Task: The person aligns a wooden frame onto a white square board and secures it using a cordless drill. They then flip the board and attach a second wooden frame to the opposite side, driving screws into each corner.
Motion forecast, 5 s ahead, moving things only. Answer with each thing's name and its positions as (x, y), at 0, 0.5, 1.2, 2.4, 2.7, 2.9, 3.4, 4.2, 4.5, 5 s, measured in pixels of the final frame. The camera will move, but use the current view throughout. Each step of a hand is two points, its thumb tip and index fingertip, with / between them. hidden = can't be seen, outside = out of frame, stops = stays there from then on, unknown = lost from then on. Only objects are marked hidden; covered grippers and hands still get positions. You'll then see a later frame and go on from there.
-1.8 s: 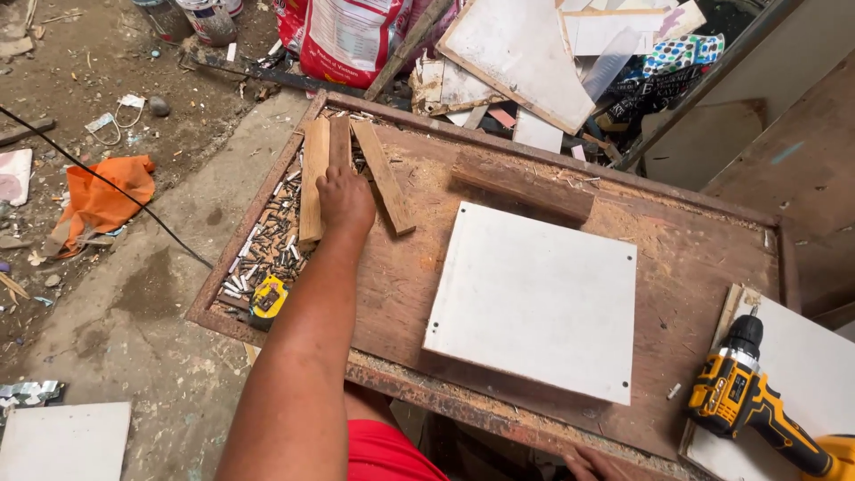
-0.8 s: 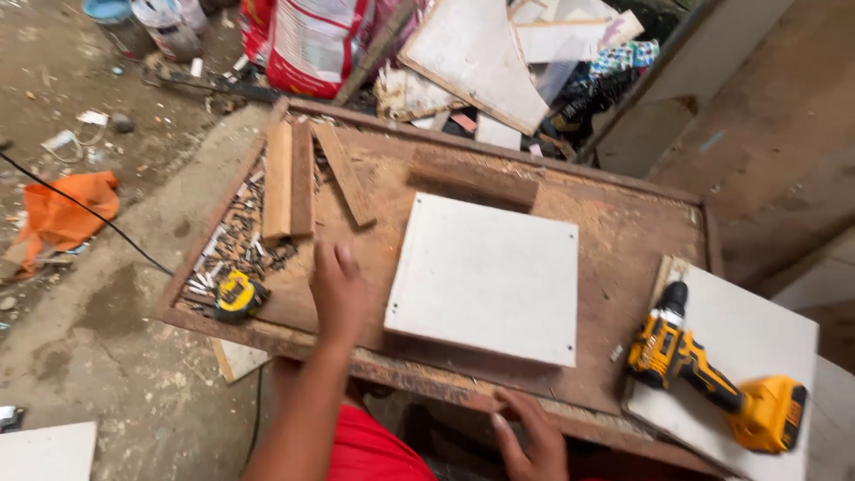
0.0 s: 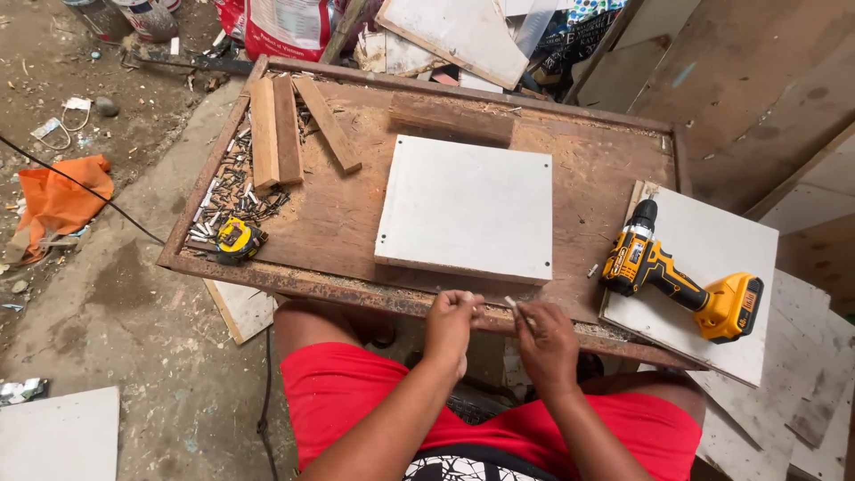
small white wall plug: (512, 305) (520, 291) (520, 291) (528, 284) stops
small white wall plug: hidden hidden (441, 298) (408, 273) (408, 274) (409, 272) hidden hidden hidden hidden
left hand: (474, 299)/(470, 297) (445, 274)/(446, 275) (441, 292)/(436, 290) (377, 271)/(357, 219) (373, 273)/(360, 214) (376, 272)/(363, 219) (390, 280)/(377, 232) stops
right hand: (517, 313)/(516, 309) (521, 299)/(524, 298) (521, 297)/(521, 292) (406, 279)/(410, 281) (406, 277)/(410, 282) (409, 276)/(413, 283) (431, 283)/(433, 289) (424, 282)/(426, 285) stops

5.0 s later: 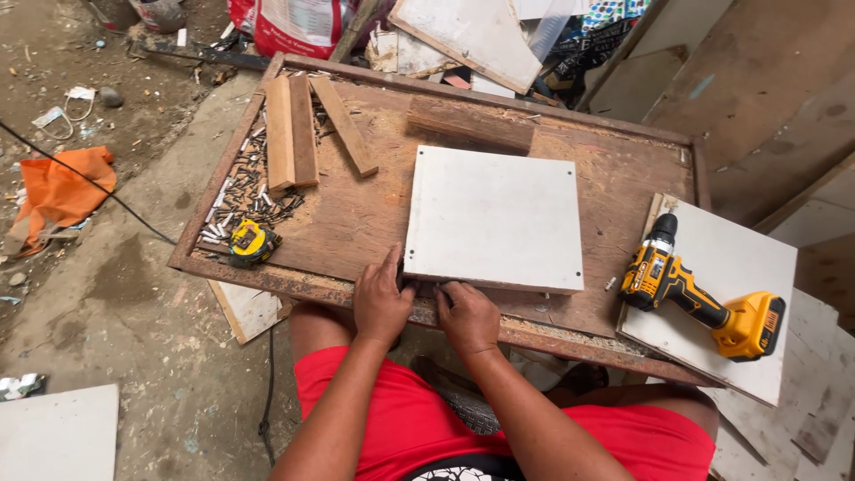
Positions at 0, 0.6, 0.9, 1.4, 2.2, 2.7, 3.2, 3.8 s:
left hand: (408, 288)/(396, 245) (409, 289)/(397, 245) (411, 288)/(398, 245) (411, 288)/(396, 243) (547, 367)/(555, 355) (572, 301)/(583, 258) (579, 295)/(583, 257) (582, 293)/(585, 258)
right hand: (440, 292)/(442, 294) (439, 296)/(444, 294) (441, 297)/(444, 293) (510, 333)/(505, 319) (598, 335)/(597, 339) (578, 306)/(582, 293) (579, 295)/(581, 291) (578, 292)/(578, 292)

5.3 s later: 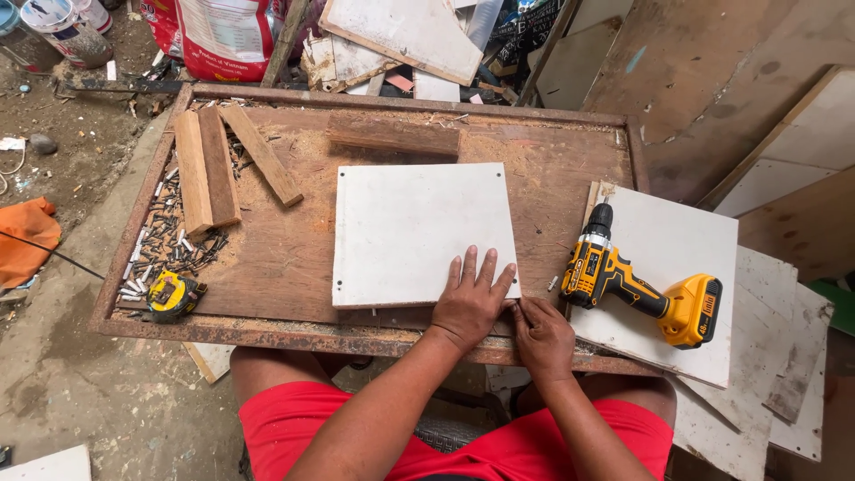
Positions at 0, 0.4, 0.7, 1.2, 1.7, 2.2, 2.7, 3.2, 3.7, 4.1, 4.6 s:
yellow and black cordless drill: (625, 282) (625, 282) (625, 282) (625, 282) (625, 278) (621, 344) (603, 426) (599, 428) (607, 443) (639, 366) (615, 290)
small black screw: hidden hidden hidden (517, 350) (499, 354) (480, 358) (458, 362) (458, 369) (468, 387) (480, 340) (491, 294)
left hand: (514, 302)/(513, 267) (496, 318)/(506, 287) (466, 376)/(475, 362) (507, 362)/(517, 342) (489, 303)/(492, 299) (447, 342)/(458, 340) (459, 356)/(468, 356) (454, 372)/(462, 369) (470, 389)/(468, 392) (502, 306)/(509, 305) (502, 288)/(508, 286)
right hand: (514, 303)/(516, 297) (544, 334)/(537, 331) (557, 352)/(545, 347) (523, 344)/(527, 355) (620, 304)/(631, 252) (599, 374)/(606, 335) (563, 458)/(567, 453) (559, 462)/(564, 454) (582, 478)/(574, 440) (612, 405)/(594, 361) (577, 314)/(587, 306)

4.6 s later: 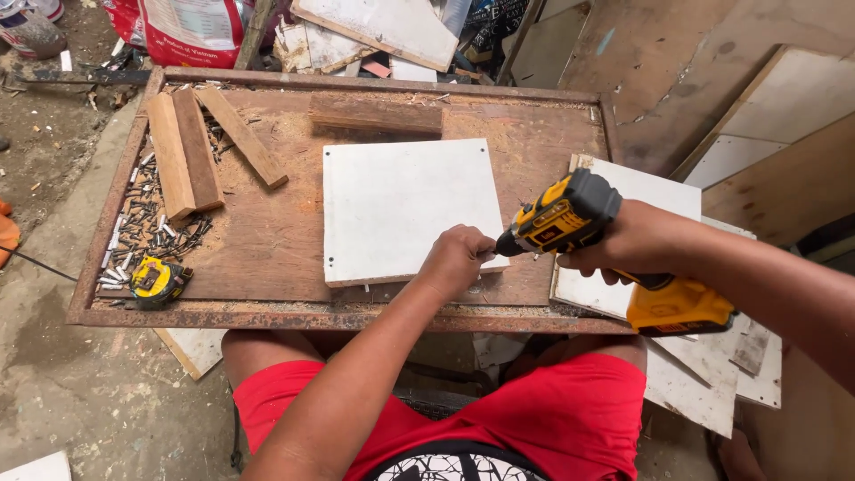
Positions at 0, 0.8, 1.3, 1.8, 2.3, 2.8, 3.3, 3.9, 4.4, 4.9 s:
yellow and black cordless drill: (598, 244) (578, 241) (575, 240) (573, 239) (571, 238) (570, 233) (569, 233) (565, 235) (562, 235) (559, 232)
left hand: (491, 253)/(497, 251) (476, 257)/(486, 258) (468, 252)/(481, 249) (448, 262)/(439, 287) (446, 260)/(446, 283) stops
right hand: (565, 264)/(574, 259) (549, 264)/(548, 245) (547, 266)/(552, 247) (551, 266)/(554, 253) (563, 260)/(561, 257) (559, 255)/(555, 251) stops

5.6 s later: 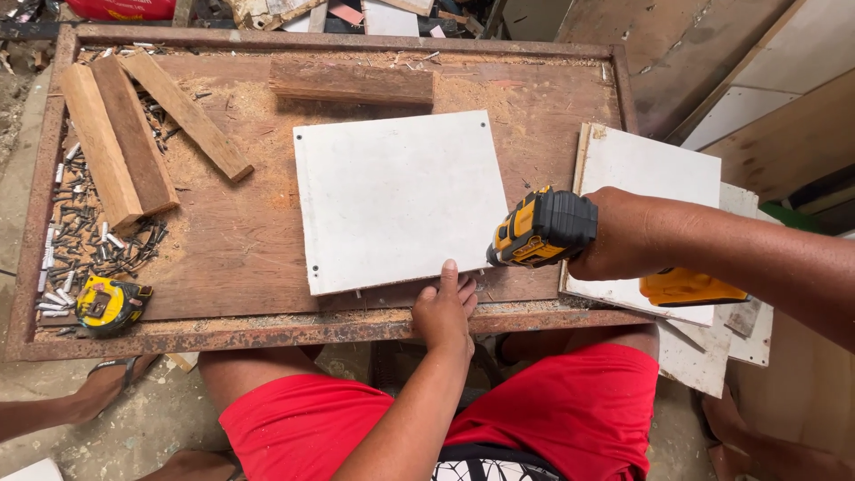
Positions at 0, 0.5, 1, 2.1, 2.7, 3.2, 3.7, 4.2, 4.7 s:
yellow and black cordless drill: (586, 244) (582, 244) (578, 242) (561, 236) (633, 231) (623, 244) stops
left hand: (448, 263)/(453, 280) (448, 263)/(454, 280) (447, 261)/(453, 279) (443, 260)/(446, 278) (488, 291)/(478, 294) (302, 272)/(295, 262) (321, 293)/(312, 271) (339, 285)/(307, 270) (337, 291)/(307, 270)
right hand: (572, 257)/(582, 257) (569, 256)/(576, 256) (565, 253)/(571, 254) (580, 262)/(568, 252) (624, 253)/(627, 202) (534, 261)/(535, 231) (500, 252)/(507, 230) (487, 268)/(510, 231) (489, 265)/(513, 227)

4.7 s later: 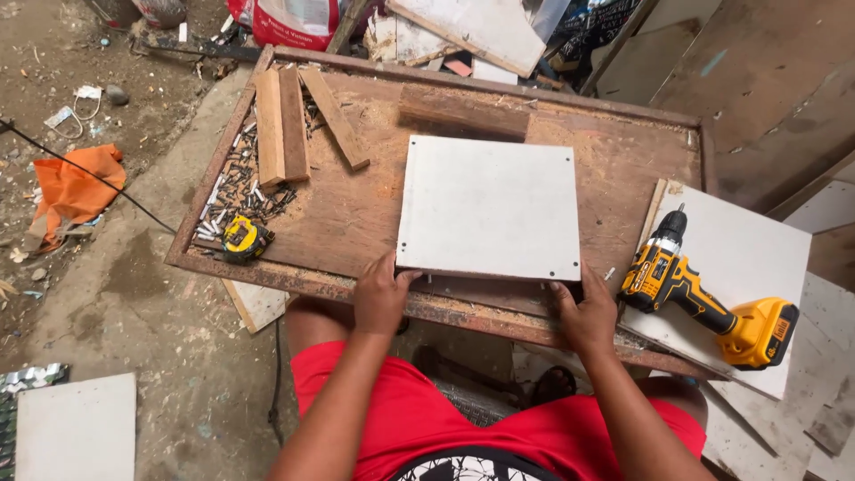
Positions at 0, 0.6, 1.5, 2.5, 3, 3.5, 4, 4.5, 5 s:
white square board with wooden frame: (489, 207) (492, 208) (490, 211) (517, 213) (515, 215) (508, 200) (512, 206) stops
small black screw: (552, 274) (552, 275) (553, 276) (601, 262) (598, 266) (582, 253) (585, 260) (589, 262) (593, 262)
left hand: (414, 275)/(395, 251) (422, 276)/(419, 232) (415, 272)/(414, 232) (460, 291)/(453, 260) (455, 291)/(447, 259) (440, 263)/(431, 230) (453, 276)/(442, 243) (458, 283)/(447, 253) (461, 285)/(450, 255)
right hand: (553, 284)/(581, 255) (537, 291)/(553, 251) (488, 312)/(506, 290) (475, 264)/(471, 268) (471, 258)/(463, 266) (461, 304)/(461, 293) (476, 309)/(477, 293) (517, 309)/(510, 298) (542, 295)/(556, 288)

